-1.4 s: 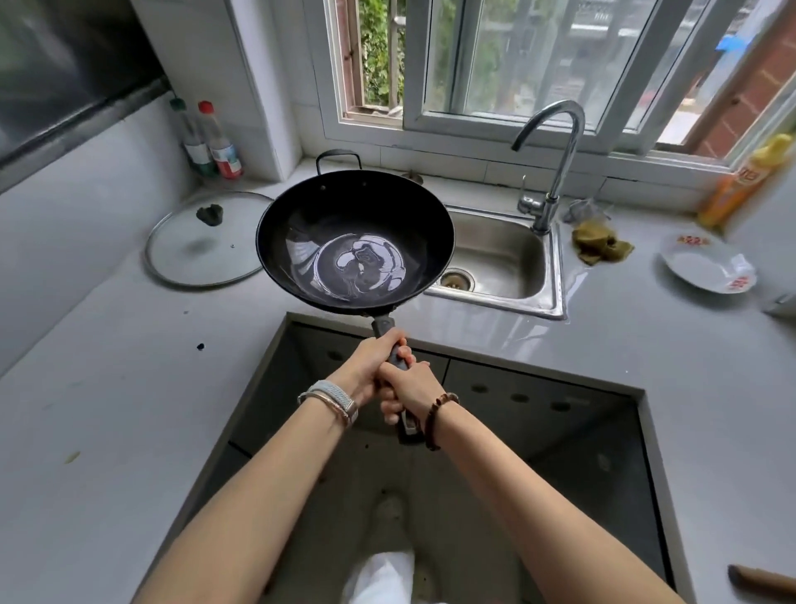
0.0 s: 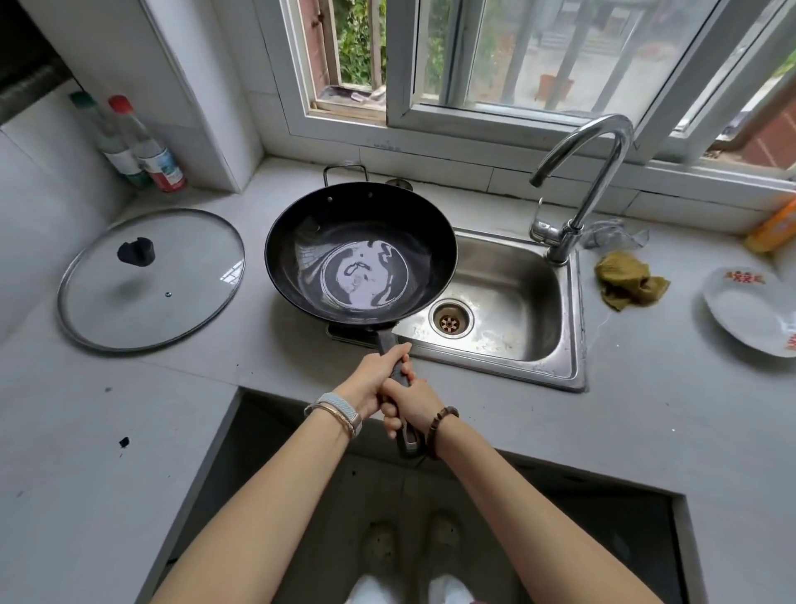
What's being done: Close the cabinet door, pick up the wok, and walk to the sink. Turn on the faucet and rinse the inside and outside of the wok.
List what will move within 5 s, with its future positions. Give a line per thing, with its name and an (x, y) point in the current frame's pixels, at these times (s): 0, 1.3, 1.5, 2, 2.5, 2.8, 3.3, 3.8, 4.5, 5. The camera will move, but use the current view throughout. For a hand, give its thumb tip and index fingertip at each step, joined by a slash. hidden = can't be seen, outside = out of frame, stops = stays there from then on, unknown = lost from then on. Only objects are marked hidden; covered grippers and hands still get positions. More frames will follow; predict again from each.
black wok with long handle: (361, 257) (324, 258) stops
left hand: (413, 349)/(404, 361) (378, 356)/(377, 373) (375, 356)/(375, 372) (368, 346)/(373, 362) (336, 344)/(331, 341) (356, 306)/(354, 283) (465, 257)/(465, 225) (449, 236)/(446, 206) (431, 234)/(420, 212) (384, 275)/(377, 259)
right hand: (378, 390)/(384, 384) (354, 407)/(360, 414) (350, 405)/(354, 413) (346, 398)/(350, 390) (362, 356)/(369, 362) (433, 307)/(413, 314) (573, 263)/(574, 246) (544, 237)/(549, 203) (541, 233)/(526, 203) (520, 268)/(520, 262)

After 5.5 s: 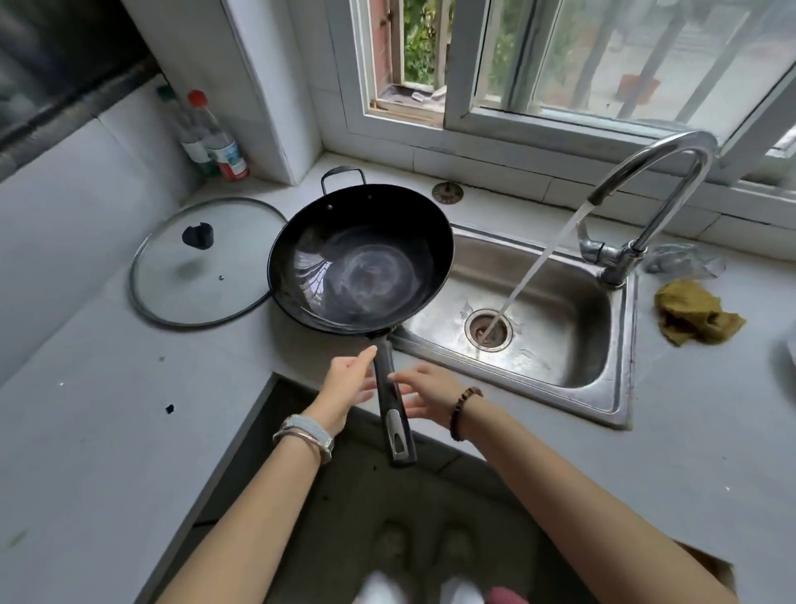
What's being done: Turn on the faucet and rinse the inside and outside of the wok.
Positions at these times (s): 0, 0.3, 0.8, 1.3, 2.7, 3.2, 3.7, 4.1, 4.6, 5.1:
black wok with long handle: (361, 260) (360, 261) (359, 261) (381, 246) (477, 294) (457, 290) (469, 298) (457, 296) (445, 288) (452, 291)
left hand: (377, 347)/(378, 364) (406, 351)/(406, 366) (408, 351)/(395, 365) (430, 357)/(419, 371) (514, 395)/(510, 413) (498, 385)/(495, 399) (507, 399)/(504, 412) (497, 392)/(496, 403) (479, 392)/(479, 403) (486, 388)/(488, 397)
right hand: (389, 379)/(393, 384) (372, 397)/(372, 399) (373, 388)/(380, 378) (391, 393)/(396, 391) (477, 426)/(494, 417) (466, 418)/(481, 410) (473, 430)/(485, 428) (466, 423)/(481, 416) (447, 423)/(462, 414) (457, 413)/(476, 414)

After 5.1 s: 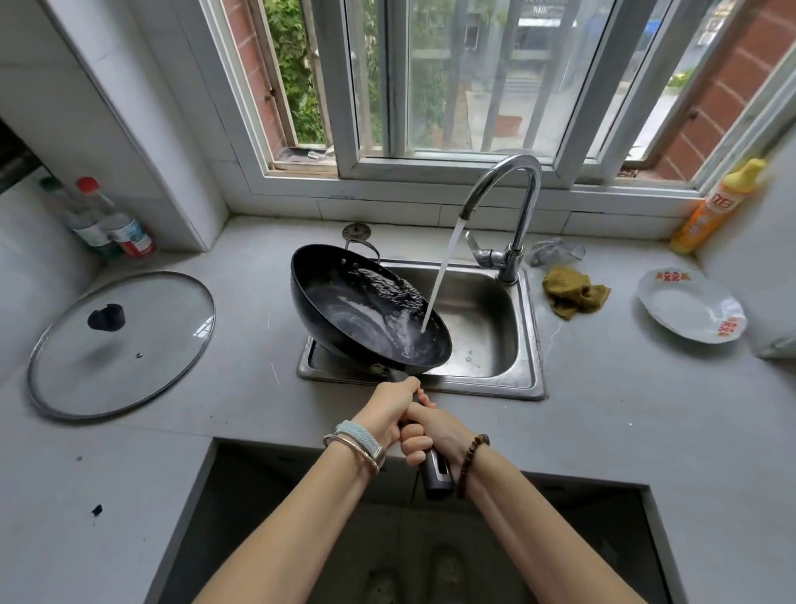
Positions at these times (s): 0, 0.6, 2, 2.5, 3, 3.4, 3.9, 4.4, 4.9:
black wok with long handle: (369, 311) (326, 261) (335, 217) (332, 218) (344, 234) (393, 250) (422, 257) (410, 247) (414, 227)
left hand: (417, 388)/(418, 394) (366, 358)/(373, 372) (335, 342)/(336, 359) (337, 340)/(337, 359) (390, 352)/(391, 368) (449, 356)/(449, 368) (488, 359)/(487, 369) (469, 356)/(466, 372) (469, 340)/(469, 357)
right hand: (393, 415)/(409, 411) (350, 361)/(373, 391) (318, 344)/(332, 383) (322, 343)/(337, 388) (359, 377)/(367, 380) (427, 391)/(428, 383) (467, 389)/(467, 380) (445, 388)/(451, 387) (445, 370)/(450, 366)

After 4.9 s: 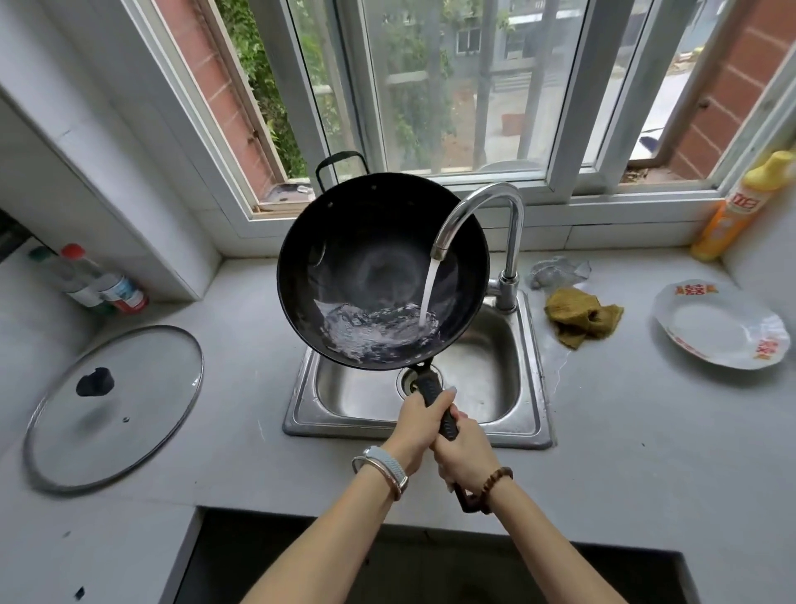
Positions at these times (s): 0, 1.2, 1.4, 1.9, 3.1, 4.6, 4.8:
black wok with long handle: (383, 273) (370, 289) (352, 292) (315, 308) (290, 283) (292, 305) (286, 336)
left hand: (454, 392)/(453, 412) (432, 405)/(430, 425) (416, 407)/(417, 428) (373, 428)/(377, 444) (321, 423)/(322, 430) (312, 437)/(314, 452) (322, 449)/(323, 475)
right hand: (426, 430)/(431, 427) (408, 445)/(410, 450) (390, 447)/(394, 452) (342, 469)/(355, 463) (295, 449)/(324, 489) (270, 458)/(295, 495) (276, 485)/(293, 487)

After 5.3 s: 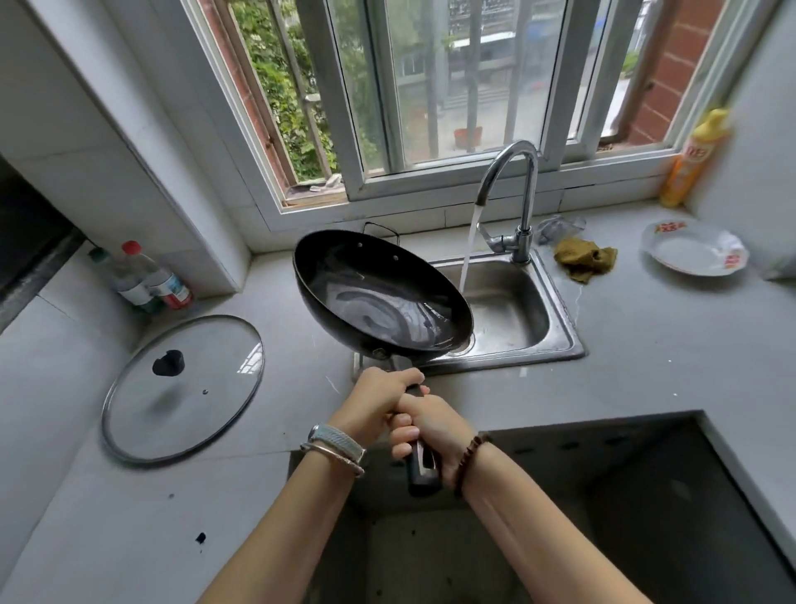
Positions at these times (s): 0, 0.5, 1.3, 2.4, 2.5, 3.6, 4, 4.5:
black wok with long handle: (382, 296) (473, 323) (440, 328) (478, 318) (485, 319) (516, 286) (505, 283) (450, 296)
left hand: (424, 378)/(425, 395) (512, 404)/(505, 415) (491, 395)/(489, 407) (526, 382)/(530, 395) (535, 384)/(539, 398) (558, 375)/(554, 394) (550, 369)/(547, 390) (499, 375)/(503, 394)
right hand: (385, 407)/(400, 402) (472, 425)/(479, 420) (454, 425)/(460, 416) (497, 412)/(495, 400) (505, 412)/(503, 399) (523, 412)/(521, 400) (515, 409)/(517, 401) (472, 403)/(481, 397)

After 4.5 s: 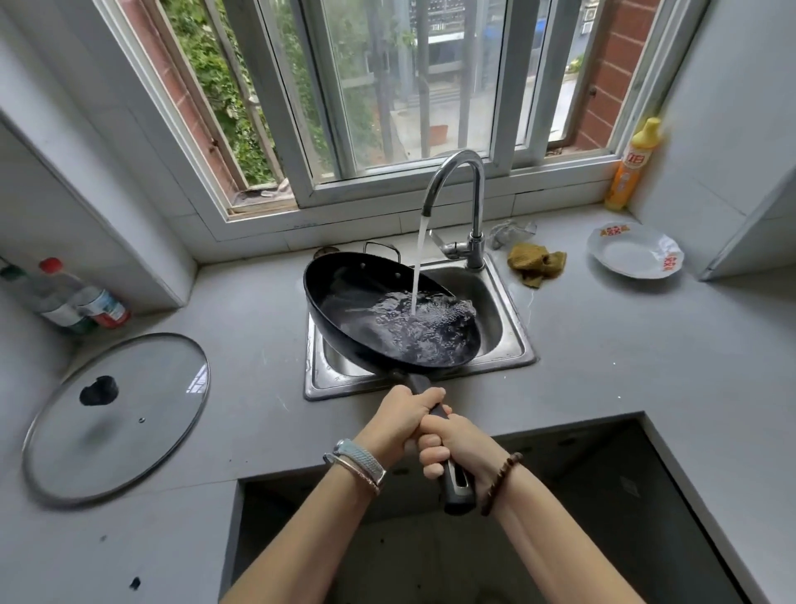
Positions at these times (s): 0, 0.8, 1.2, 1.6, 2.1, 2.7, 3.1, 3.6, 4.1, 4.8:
black wok with long handle: (391, 315) (342, 287) (333, 259) (326, 250) (316, 250) (312, 240) (316, 239) (312, 248) (305, 252) (292, 249)
left hand: (443, 395)/(445, 416) (389, 378)/(380, 397) (368, 361)/(358, 378) (358, 356)/(346, 371) (346, 360)/(336, 372) (327, 355)/(315, 368) (332, 357)/(324, 373) (336, 364)/(325, 383) (353, 349)/(343, 365) unknown
right hand: (413, 427)/(421, 422) (359, 388)/(382, 404) (347, 364)/(367, 392) (341, 355)/(362, 390) (323, 363)/(354, 396) (301, 358)/(321, 400) (290, 360)/(321, 395) (295, 369)/(325, 403) unknown

